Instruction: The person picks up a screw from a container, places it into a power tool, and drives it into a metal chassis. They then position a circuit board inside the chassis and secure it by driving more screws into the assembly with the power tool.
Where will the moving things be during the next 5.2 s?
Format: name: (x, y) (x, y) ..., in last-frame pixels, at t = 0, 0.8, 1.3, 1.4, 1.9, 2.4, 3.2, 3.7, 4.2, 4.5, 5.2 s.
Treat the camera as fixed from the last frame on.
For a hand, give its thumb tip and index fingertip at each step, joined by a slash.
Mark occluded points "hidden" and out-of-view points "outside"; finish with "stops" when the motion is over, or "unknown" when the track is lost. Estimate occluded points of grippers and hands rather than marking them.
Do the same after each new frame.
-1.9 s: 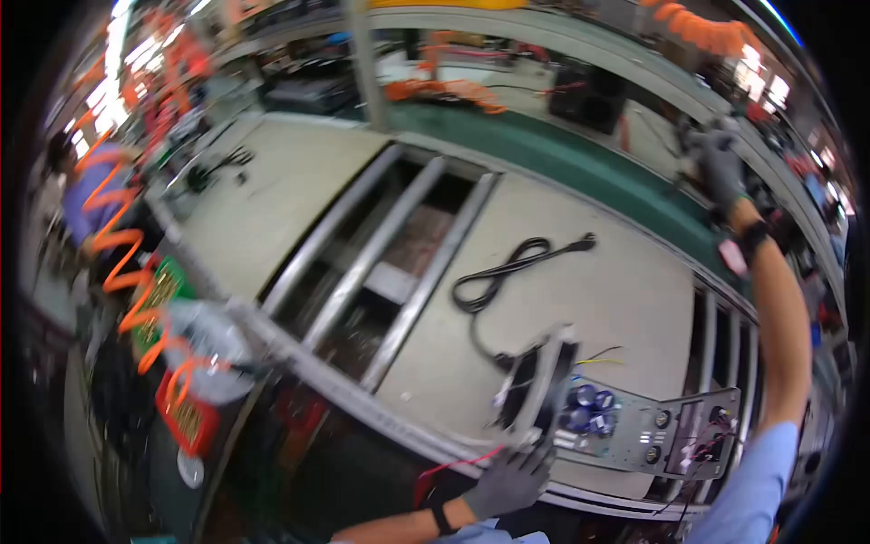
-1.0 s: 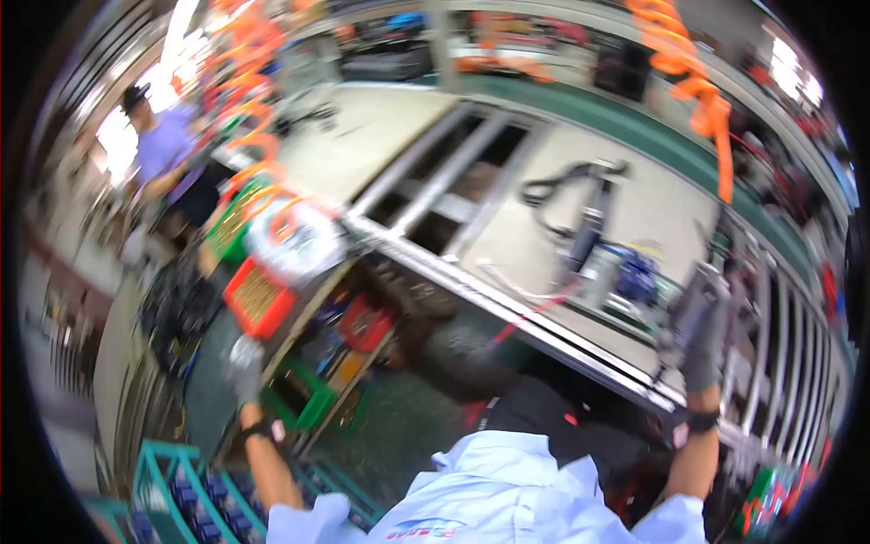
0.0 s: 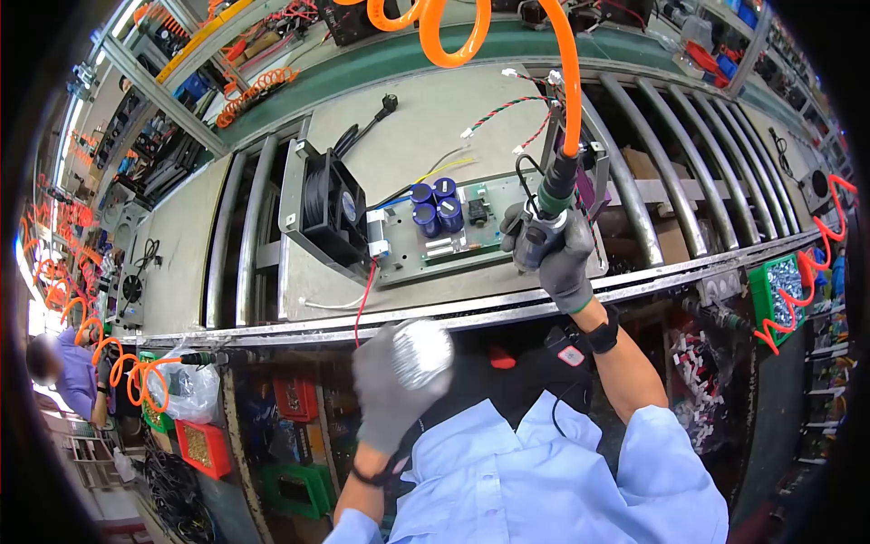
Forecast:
pneumatic screwdriver: (542, 224) (562, 236) (568, 250) (564, 241) (516, 237) (484, 233) (551, 214) (542, 228) (566, 230) (571, 235) (573, 239)
small round container of screws: (421, 354) (481, 305) (481, 308) (479, 307) (478, 308) (479, 310) (478, 309) (439, 319) (418, 322) stops
left hand: (440, 370)/(395, 330) (496, 325)/(472, 285) (497, 328)/(476, 286) (497, 326)/(473, 283) (495, 326)/(468, 286) (496, 326)/(469, 287) (496, 329)/(466, 283) (459, 315)/(444, 301) (463, 325)/(462, 309) (461, 333)/(468, 319) (455, 333)/(442, 334)
right hand: (573, 211)/(515, 217) (516, 236)/(529, 216) (520, 251)/(524, 235) (515, 245)/(519, 229) (467, 256)/(468, 231) (444, 247)/(444, 238) (540, 196)/(537, 175) (555, 185)/(548, 162) (584, 179)/(576, 157) (591, 182)/(578, 159) (593, 186)/(582, 164)

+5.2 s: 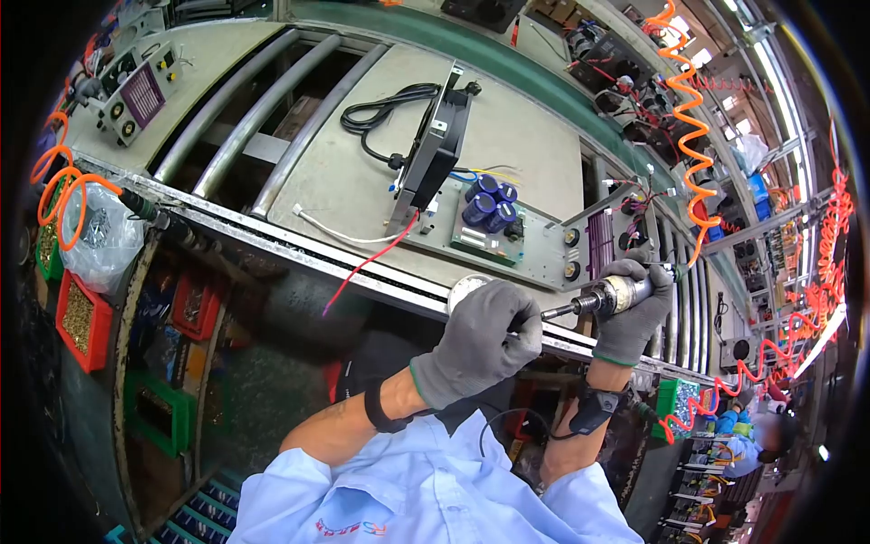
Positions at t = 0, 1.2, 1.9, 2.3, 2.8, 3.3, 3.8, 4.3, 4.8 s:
pneumatic screwdriver: (620, 292) (638, 303) (609, 291) (601, 285) (564, 279) (625, 239) (608, 229) (604, 265) (561, 270)
small round container of screws: (470, 298) hidden (487, 306) stops
left hand: (526, 321)/(521, 318) (510, 309)/(509, 304) (491, 340)/(495, 286) (490, 335)/(493, 285) (488, 332)/(489, 281) stops
right hand: (657, 268)/(652, 250) (676, 283)/(668, 271) (573, 272)/(590, 255) (557, 267)/(570, 255) (518, 265)/(529, 248) (592, 219)/(603, 208) (568, 217)/(580, 207) (558, 249)/(574, 231) (514, 258)/(529, 238)

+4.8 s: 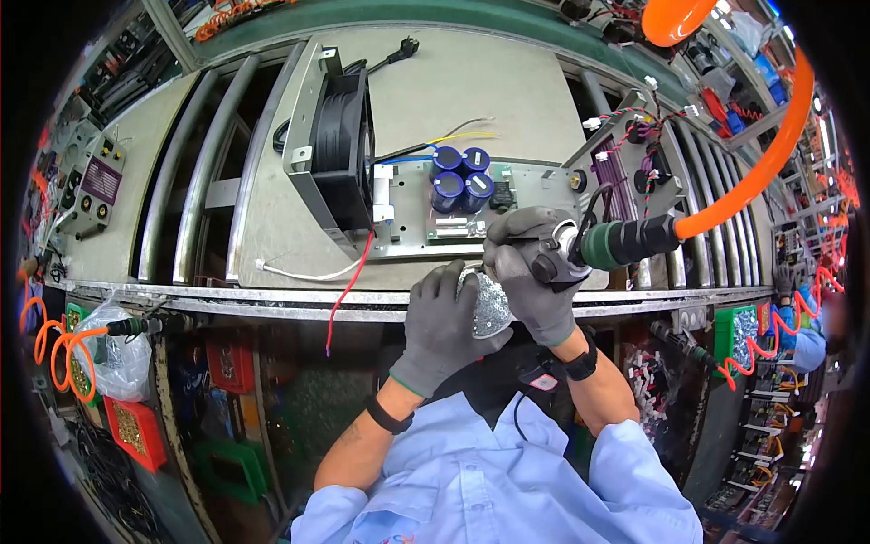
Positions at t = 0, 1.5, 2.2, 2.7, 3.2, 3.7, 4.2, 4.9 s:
pneumatic screwdriver: (560, 254) (606, 254) (599, 258) (612, 234) (574, 88) (577, 87) (660, 232) (559, 236)
right hand: (495, 253)/(505, 225) (509, 227)/(520, 207) (509, 245)/(516, 231) (531, 220)/(538, 209) (531, 86)/(540, 78) (532, 86)/(541, 82) (552, 208)/(560, 192) (494, 240)/(500, 211)

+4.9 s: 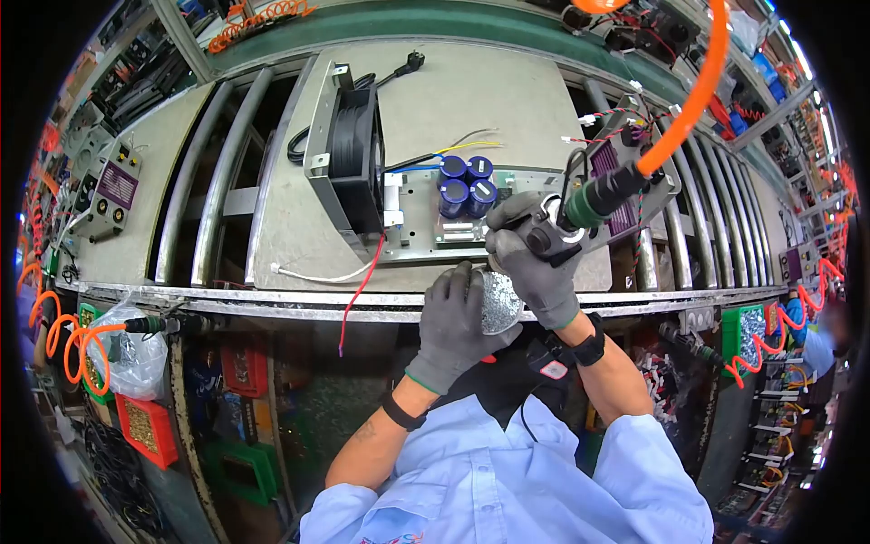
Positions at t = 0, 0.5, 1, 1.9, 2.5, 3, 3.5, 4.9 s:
pneumatic screwdriver: (551, 228) (545, 215) (395, 63) outside outside outside outside outside
small round container of screws: (495, 302) (492, 300) (491, 300) (496, 297) (493, 292) (494, 292) (437, 341) (176, 486)
black, blue and yellow wire bundle: (443, 150) (443, 150) (443, 150) (443, 150) (443, 150) (443, 150) (419, 161) (421, 184)
left hand: (512, 324)/(478, 272) (510, 324)/(476, 272) (507, 323)/(475, 274) (514, 320)/(481, 264) (511, 312)/(483, 260) (508, 314)/(484, 259) (463, 362)/(418, 307) (381, 335)/(386, 314)
right hand: (498, 240)/(503, 213) (496, 223)/(505, 196) (409, 87)/(415, 78) (393, 29)/(399, 23) outside outside (429, 139)/(431, 139) (449, 200)/(448, 204)

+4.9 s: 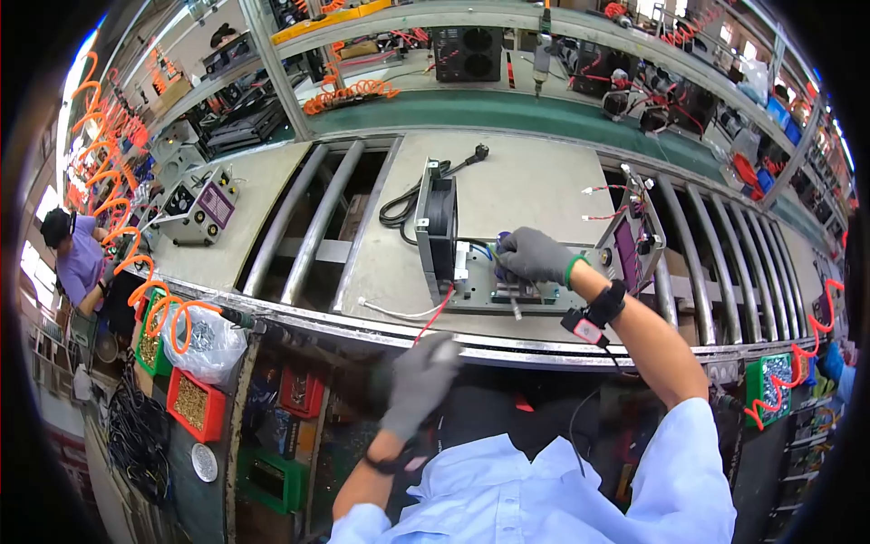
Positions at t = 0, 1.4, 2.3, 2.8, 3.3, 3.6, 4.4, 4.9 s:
white sleeved wire: (401, 314) (401, 314) (401, 314) (401, 314) (401, 314) (401, 314) (401, 314) (463, 310)
black, blue and yellow wire bundle: (484, 249) (488, 280) (485, 267) (489, 269) (489, 270) (489, 269) (489, 271) (480, 265)
left hand: (444, 353)/(449, 340) (515, 305)/(516, 316) (489, 299)/(496, 276) (489, 298)/(493, 275) (489, 296)/(491, 275) (487, 295)/(492, 275) (430, 325)/(430, 315) (474, 338)/(465, 341)
right hand: (503, 262)/(503, 267) (522, 321)/(540, 327) (536, 286)/(531, 279) (526, 287)/(521, 280) (527, 290)/(519, 283) (528, 293)/(524, 285) (529, 295)/(526, 288) (554, 327)/(552, 320)

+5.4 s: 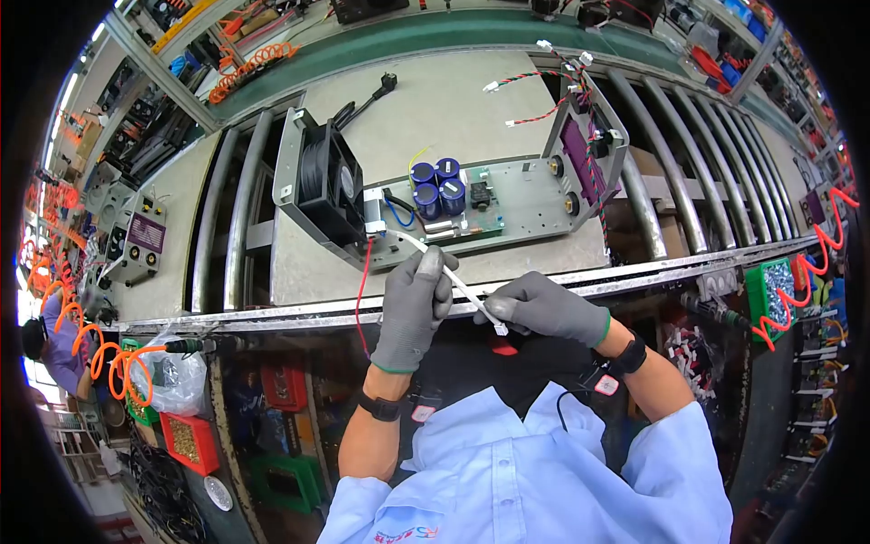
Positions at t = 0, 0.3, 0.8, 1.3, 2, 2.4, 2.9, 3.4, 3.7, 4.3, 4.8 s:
white sleeved wire: (451, 276) (451, 246) (431, 178) (424, 185) (427, 185) (429, 174) (422, 172) stops
red wire: (360, 299) (360, 299) (360, 299) (360, 299) (360, 299) (370, 244) (435, 293) (436, 225) (431, 203) (428, 203) (462, 191)
left hand: (433, 247)/(455, 265) (424, 226)/(436, 238) (405, 229)/(398, 202) (411, 233)/(403, 220) (408, 236)/(402, 217) (394, 267)/(388, 247) (426, 274)/(438, 272) (442, 247)/(439, 242) (447, 254)/(444, 245) (448, 256)/(446, 247) (424, 239)/(416, 214)
right hand: (491, 310)/(485, 325) (496, 310)/(498, 304) (467, 215)/(471, 220) (460, 217)/(470, 222) (461, 217)/(475, 225) (457, 223)/(495, 232) (482, 279)/(496, 282) (514, 228)/(514, 223) (498, 194)/(497, 186) (491, 198)/(498, 198) (554, 283)/(555, 269)

